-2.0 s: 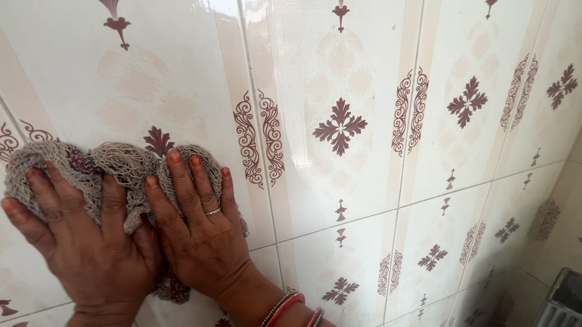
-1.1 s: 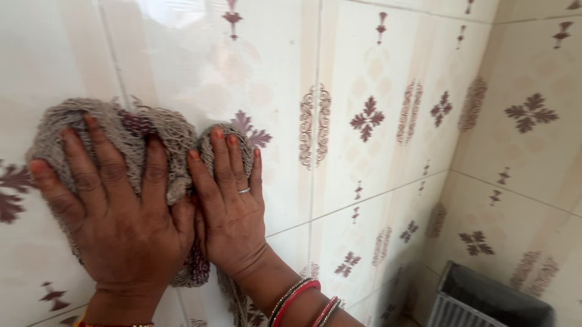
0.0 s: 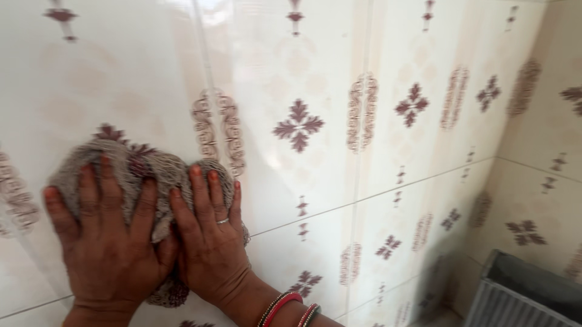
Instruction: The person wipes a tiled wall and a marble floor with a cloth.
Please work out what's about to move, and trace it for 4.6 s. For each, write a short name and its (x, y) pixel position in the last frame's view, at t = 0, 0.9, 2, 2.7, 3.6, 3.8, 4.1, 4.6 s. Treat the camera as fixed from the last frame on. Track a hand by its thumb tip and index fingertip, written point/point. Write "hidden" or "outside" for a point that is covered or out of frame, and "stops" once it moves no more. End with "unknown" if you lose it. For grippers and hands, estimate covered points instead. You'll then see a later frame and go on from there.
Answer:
grey knitted cloth: (153, 204) (37, 234) (165, 166) (186, 157) (191, 159) (179, 165) (185, 167) (183, 194)
left hand: (171, 217)/(148, 177) (68, 239)/(9, 196) (180, 163)/(150, 128) (206, 158)/(184, 121) (203, 164)/(170, 129) (194, 167)/(155, 136) (209, 172)/(180, 131) (211, 204)/(177, 162)
right hand: (174, 231)/(176, 189) (77, 252)/(55, 208) (185, 175)/(186, 135) (214, 165)/(217, 129) (211, 170)/(219, 133) (198, 174)/(196, 140) (216, 177)/(224, 137) (206, 210)/(199, 172)

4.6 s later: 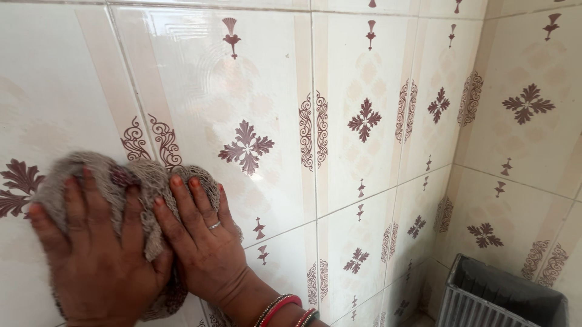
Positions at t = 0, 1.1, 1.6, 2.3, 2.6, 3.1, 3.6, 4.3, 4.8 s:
grey knitted cloth: (138, 223) (107, 238) (50, 236) (64, 233) (60, 170) (173, 222) (59, 129) outside outside
left hand: (170, 233)/(130, 186) (130, 237)/(94, 205) (82, 233)/(28, 194) (98, 234)/(40, 205) (96, 170)/(37, 127) (202, 233)/(180, 180) (102, 137)/(33, 85) outside (68, 230)/outside
right hand: (168, 238)/(158, 196) (135, 250)/(121, 210) (92, 251)/(84, 204) (106, 247)/(90, 204) (121, 182)/(91, 131) (197, 245)/(203, 194) (99, 146)/(80, 85) outside outside

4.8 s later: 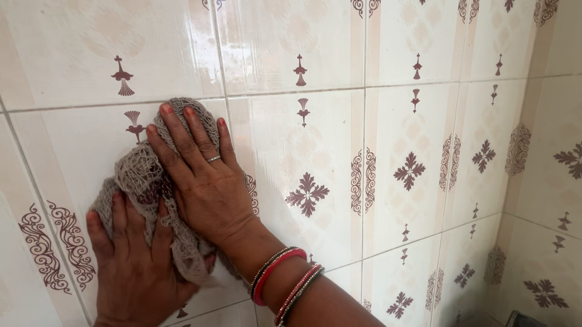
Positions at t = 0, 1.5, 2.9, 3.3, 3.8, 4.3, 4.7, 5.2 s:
grey knitted cloth: (164, 186) (169, 120) (182, 159) (222, 252) (228, 279) (191, 281) (220, 216) (227, 212)
left hand: (214, 254)/(161, 196) (196, 167)/(160, 88) (209, 201)/(176, 128) (239, 292)/(216, 235) (245, 319)/(222, 267) (206, 309)/(178, 266) (229, 237)/(210, 196) (235, 229)/(220, 196)
right hand: (173, 170)/(150, 124) (185, 141)/(176, 84) (200, 173)/(198, 124) (232, 264)/(226, 230) (240, 293)/(233, 264) (207, 292)/(195, 261) (236, 220)/(231, 189) (246, 214)/(243, 185)

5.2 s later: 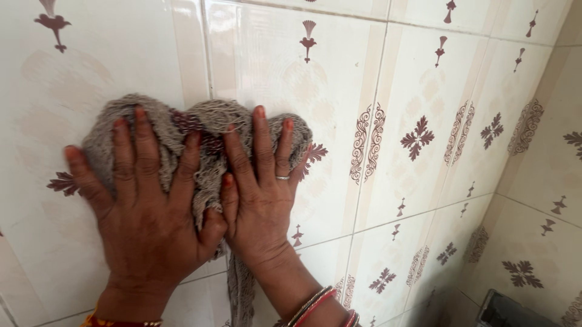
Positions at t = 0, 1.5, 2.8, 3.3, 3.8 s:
grey knitted cloth: (202, 163) (254, 204) (163, 184) (158, 194) (174, 175)
left hand: (212, 191)/(191, 137) (272, 234)/(251, 184) (181, 221)/(156, 153) (172, 229)/(151, 166) (193, 208)/(165, 146)
right hand: (232, 169)/(229, 125) (275, 218)/(276, 182) (196, 205)/(190, 150) (187, 213)/(181, 165) (202, 196)/(199, 145)

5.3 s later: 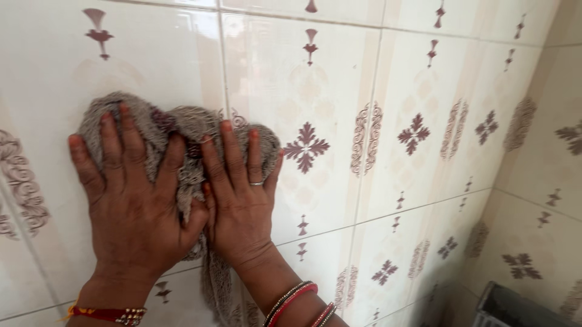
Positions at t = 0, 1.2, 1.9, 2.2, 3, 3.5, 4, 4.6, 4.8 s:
grey knitted cloth: (182, 163) (156, 295) outside outside (242, 60) (244, 165) (165, 182) outside (51, 80)
left hand: (196, 188)/(175, 136) outside/(144, 285) outside outside (265, 86)/(247, 14) (258, 193)/(249, 139) (177, 205)/(149, 157) (28, 7)/outside (57, 102)/(26, 36)
right hand: (206, 182)/(206, 136) (169, 312)/(165, 275) outside outside (268, 78)/(278, 13) (258, 182)/(270, 138) (188, 198)/(189, 151) (76, 21)/outside (98, 91)/(78, 13)

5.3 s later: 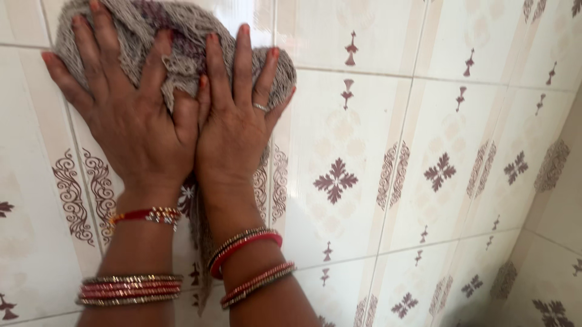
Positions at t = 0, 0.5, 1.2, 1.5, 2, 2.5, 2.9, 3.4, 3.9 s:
grey knitted cloth: (177, 68) (192, 201) (185, 129) (184, 155) (174, 97) (169, 80) (222, 147) (219, 99) (234, 183)
left hand: (178, 75)/(168, 35) (189, 220)/(178, 183) (185, 152)/(175, 104) (182, 175)/(169, 128) (175, 118)/(160, 71) (175, 109)/(154, 57) (229, 166)/(208, 124) (234, 118)/(213, 69) (251, 203)/(229, 169)
right hand: (204, 74)/(209, 32) (214, 199)/(216, 172) (214, 134)/(216, 101) (211, 157)/(211, 126) (205, 111)/(207, 70) (200, 105)/(201, 54) (243, 159)/(243, 116) (241, 117)/(248, 75) (251, 204)/(254, 167)

